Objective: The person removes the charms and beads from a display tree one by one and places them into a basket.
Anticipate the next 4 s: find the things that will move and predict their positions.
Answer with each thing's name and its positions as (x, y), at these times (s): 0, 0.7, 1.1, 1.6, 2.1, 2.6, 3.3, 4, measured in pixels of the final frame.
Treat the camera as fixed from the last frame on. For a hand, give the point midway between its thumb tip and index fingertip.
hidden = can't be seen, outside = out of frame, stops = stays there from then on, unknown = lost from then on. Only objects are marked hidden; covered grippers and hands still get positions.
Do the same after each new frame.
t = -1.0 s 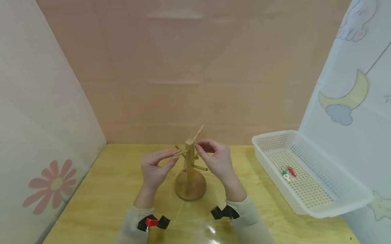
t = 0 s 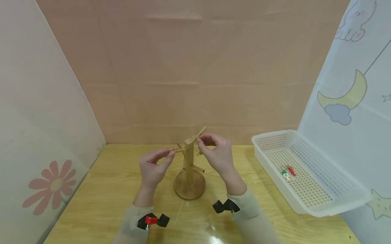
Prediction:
yellow bead bracelet with charm: (198, 145) (199, 142) (201, 138) (203, 136) (205, 135) (208, 135) (211, 136) (218, 138)
right hand: (200, 142) (203, 139) (206, 135) (209, 134) (211, 132) (214, 130) (216, 132) (224, 134)

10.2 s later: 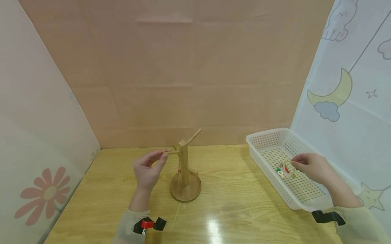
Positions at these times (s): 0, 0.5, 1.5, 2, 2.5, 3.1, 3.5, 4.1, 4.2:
yellow bead bracelet with charm: (290, 167) (291, 172) (291, 178) (292, 180) stops
right hand: (297, 164) (298, 170) (298, 175) (300, 178) (302, 177) (302, 176) (299, 174) (287, 165) (283, 163)

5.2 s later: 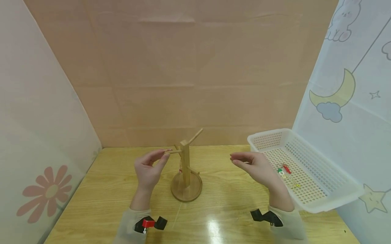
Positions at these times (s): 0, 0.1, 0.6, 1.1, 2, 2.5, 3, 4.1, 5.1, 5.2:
pink bead bracelet with charm: (180, 165) (180, 165) (180, 165) (180, 165) (180, 165) (180, 165) (180, 165) (180, 165) (189, 167) (188, 167)
left hand: (169, 154) (170, 154) (170, 154) (167, 150) (163, 142) (168, 143) (178, 165) (177, 171) (172, 166) (173, 167)
right hand: (235, 161) (232, 161) (215, 157) (210, 159) (210, 159) (210, 159) (208, 160) (194, 159) (188, 161) (188, 161)

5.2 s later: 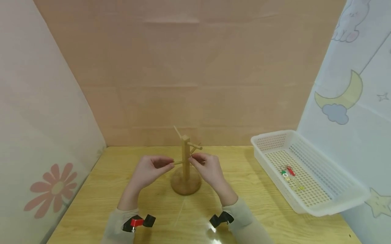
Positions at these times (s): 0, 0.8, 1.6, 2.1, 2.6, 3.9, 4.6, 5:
pink bead bracelet with charm: (191, 163) (191, 162) (191, 162) (192, 162) (193, 162) (203, 151) (206, 150) (208, 149)
right hand: (191, 160) (192, 159) (194, 159) (195, 159) (195, 159) (208, 147) (212, 145) (213, 145)

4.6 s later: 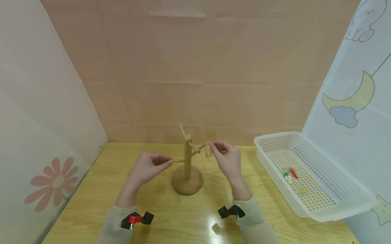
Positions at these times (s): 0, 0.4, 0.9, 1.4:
pink bead bracelet with charm: (208, 150) (210, 149) (214, 148) (237, 147)
right hand: (214, 145) (215, 145) (220, 144) (243, 142)

